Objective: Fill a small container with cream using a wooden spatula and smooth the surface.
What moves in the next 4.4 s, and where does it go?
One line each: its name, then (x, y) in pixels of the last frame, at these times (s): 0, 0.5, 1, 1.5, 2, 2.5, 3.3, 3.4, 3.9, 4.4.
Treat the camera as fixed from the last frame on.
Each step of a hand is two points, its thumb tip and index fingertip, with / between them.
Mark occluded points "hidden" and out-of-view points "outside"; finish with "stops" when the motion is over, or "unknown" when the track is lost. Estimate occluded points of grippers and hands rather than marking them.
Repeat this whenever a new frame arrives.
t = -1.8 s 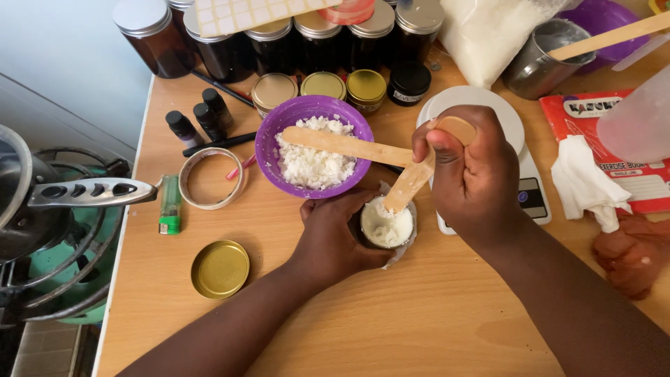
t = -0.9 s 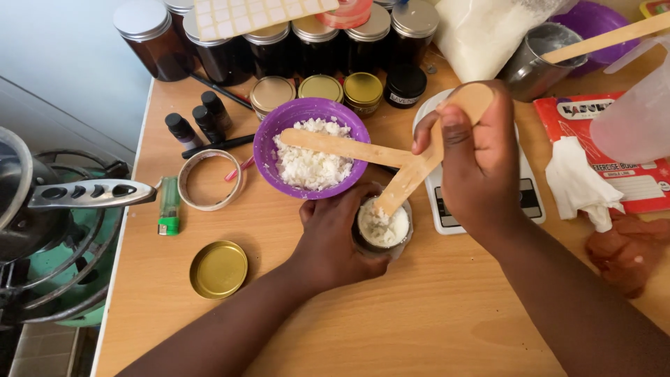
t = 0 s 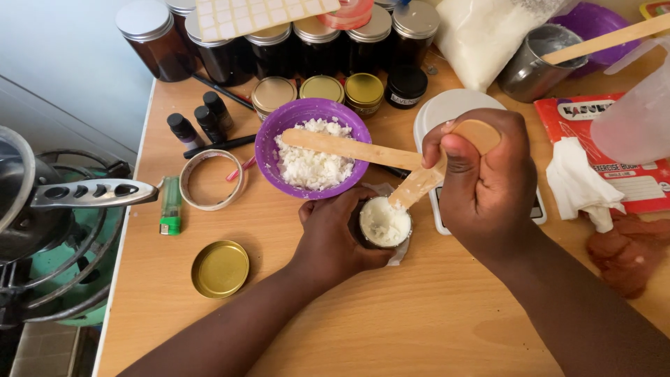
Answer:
wide wooden spatula: (438, 170) (422, 172) (425, 160) (438, 177) (435, 173) (421, 170) (446, 162) (446, 166) (429, 175) (434, 164)
left hand: (395, 254)/(377, 199) (396, 253)/(377, 197) (381, 258)/(386, 193) (394, 256)/(385, 197) (392, 257)/(385, 201) (393, 257)/(380, 200) (395, 261)/(378, 193) (390, 257)/(385, 198) stops
right hand: (458, 136)/(454, 127) (436, 136)/(434, 135) (446, 109)/(442, 113) (450, 156)/(450, 145) (451, 147)/(448, 136) (433, 132)/(434, 128) (465, 126)/(473, 116) (461, 130)/(469, 123) (434, 151)/(439, 138) (455, 118)/(457, 118)

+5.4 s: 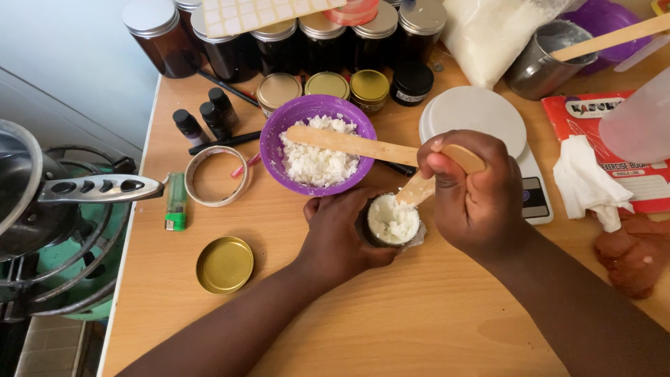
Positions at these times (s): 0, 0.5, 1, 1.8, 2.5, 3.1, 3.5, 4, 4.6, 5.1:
wide wooden spatula: (437, 177) (434, 162) (450, 166) (439, 163) (459, 171) (453, 173) (454, 170) (437, 173) (441, 162) (446, 181)
right hand: (440, 156)/(440, 145) (451, 117)/(451, 120) (467, 131)/(472, 125) (455, 127)/(447, 125) (466, 147)/(468, 139) (463, 150)/(461, 143) (470, 141)/(461, 137) (442, 146)/(434, 142) (457, 126)/(449, 123) (452, 166)/(452, 158)

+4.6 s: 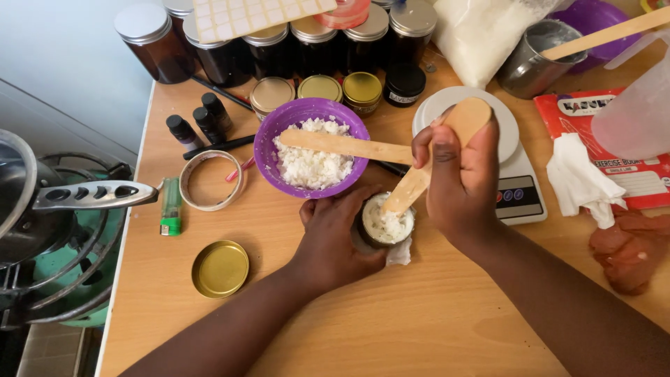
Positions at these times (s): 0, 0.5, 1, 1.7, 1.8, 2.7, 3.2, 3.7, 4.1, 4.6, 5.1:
wide wooden spatula: (430, 163) (434, 182) (427, 167) (444, 171) (440, 181) (430, 162) (434, 189) (424, 174) (430, 162) (435, 180) (433, 178)
left hand: (385, 255)/(379, 187) (391, 254)/(381, 196) (393, 253)/(377, 192) (390, 252)/(379, 193) (390, 253)/(380, 194) (393, 253)/(374, 188) (395, 247)/(380, 197) stops
right hand: (444, 127)/(437, 124) (439, 167)/(440, 159) (445, 135)/(438, 130) (455, 152)/(462, 143) (442, 167)/(436, 163) (451, 129)/(440, 123) (428, 185)/(428, 170) (433, 152)/(433, 143) (446, 127)/(444, 120) (436, 178)/(431, 164) (434, 179)/(428, 155)

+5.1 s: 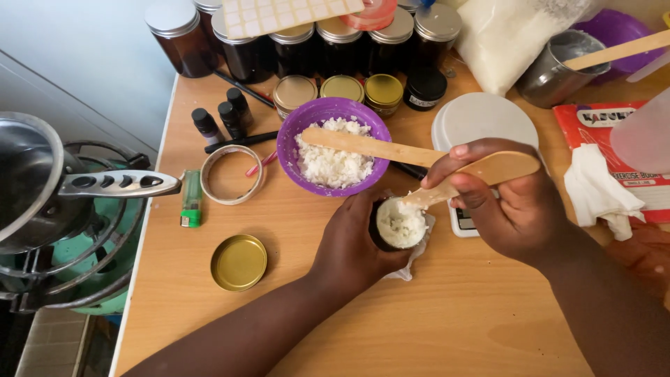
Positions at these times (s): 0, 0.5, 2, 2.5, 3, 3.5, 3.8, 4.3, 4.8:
wide wooden spatula: (461, 182) (473, 194) (426, 96) (311, 53) (272, 45) (287, 52) (294, 61) (315, 75) (300, 68)
narrow wooden spatula: (376, 148) (376, 148) (376, 148) (374, 149) (386, 121) (372, 123) (378, 127) (383, 109) (384, 138)
left hand: (416, 249)/(392, 195) (419, 245)/(391, 198) (381, 158)/(356, 108) (330, 55)/(330, 85) (293, 38)/(297, 61) (306, 54)/(308, 67) (308, 60)/(314, 72) (331, 78)/(301, 107) (313, 58)/(319, 69)
right hand: (462, 182)/(457, 158) (485, 186)/(491, 169) (422, 96)/(424, 65) (384, 164)/(401, 149) (427, 135)/(421, 128) (407, 131)/(395, 117) (412, 133)/(401, 122) (420, 118)/(410, 101) (416, 141)/(408, 133)

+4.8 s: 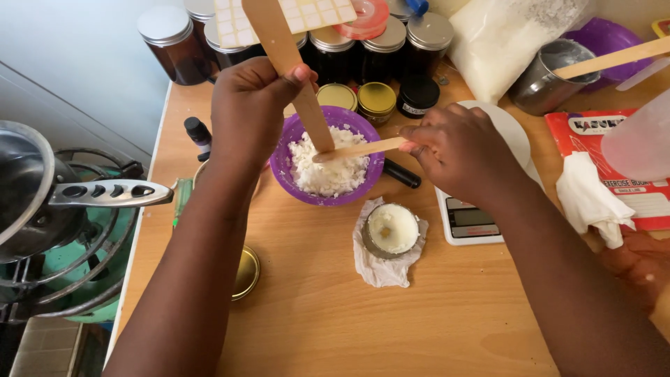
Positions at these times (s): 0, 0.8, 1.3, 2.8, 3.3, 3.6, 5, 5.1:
wide wooden spatula: (294, 78) (326, 85) (307, 76) (306, 68) (300, 70) (312, 75) (322, 86) (309, 69)
narrow wooden spatula: (379, 146) (398, 116) (384, 133) (377, 146) (384, 146) (382, 126) (373, 148) (378, 147)
left hand: (307, 68)/(313, 79) (346, 87)/(345, 105) (323, 67)/(323, 86) (324, 64)/(317, 85) (315, 61)/(321, 71) (329, 78)/(324, 101) (344, 88)/(295, 123) (328, 77)/(328, 87)
right hand: (410, 148)/(402, 140) (420, 131)/(417, 108) (422, 146)/(414, 137) (423, 150)/(397, 136) (423, 148)/(403, 137) (443, 135)/(408, 117) (430, 153)/(398, 155) (417, 152)/(399, 156)

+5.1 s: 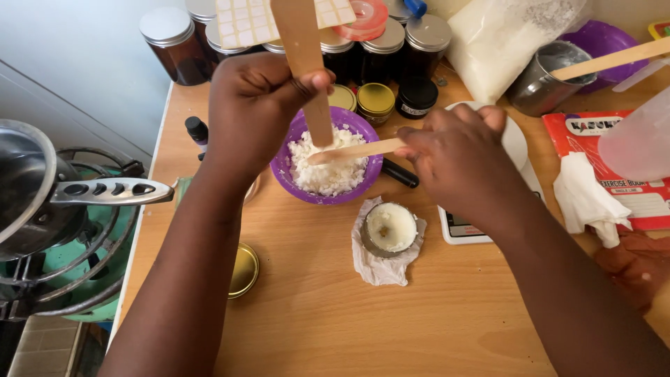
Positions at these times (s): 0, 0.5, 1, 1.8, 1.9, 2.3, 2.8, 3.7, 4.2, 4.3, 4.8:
wide wooden spatula: (308, 69) (342, 84) (324, 68) (297, 56) (293, 52) (383, 90) (507, 131) (465, 166) (460, 189) (457, 190) (441, 177)
narrow wooden spatula: (377, 147) (410, 118) (396, 144) (378, 148) (375, 145) (374, 154) stops
left hand: (327, 77)/(327, 87) (355, 84)/(311, 124) (343, 67)/(320, 106) (316, 41)/(266, 102) (311, 38)/(259, 100) (388, 108)/(372, 124) (413, 203)/(383, 132) (393, 262)/(378, 198) (395, 261)/(379, 204) stops
right hand: (415, 152)/(398, 155) (430, 134)/(434, 107) (415, 163)/(414, 133) (392, 160)/(392, 139) (387, 156)/(383, 133) (415, 127)/(431, 63) (522, 100)/(515, 103) (513, 127)/(519, 117) (491, 179)/(497, 164) (483, 182)/(491, 167) (472, 160)/(481, 150)

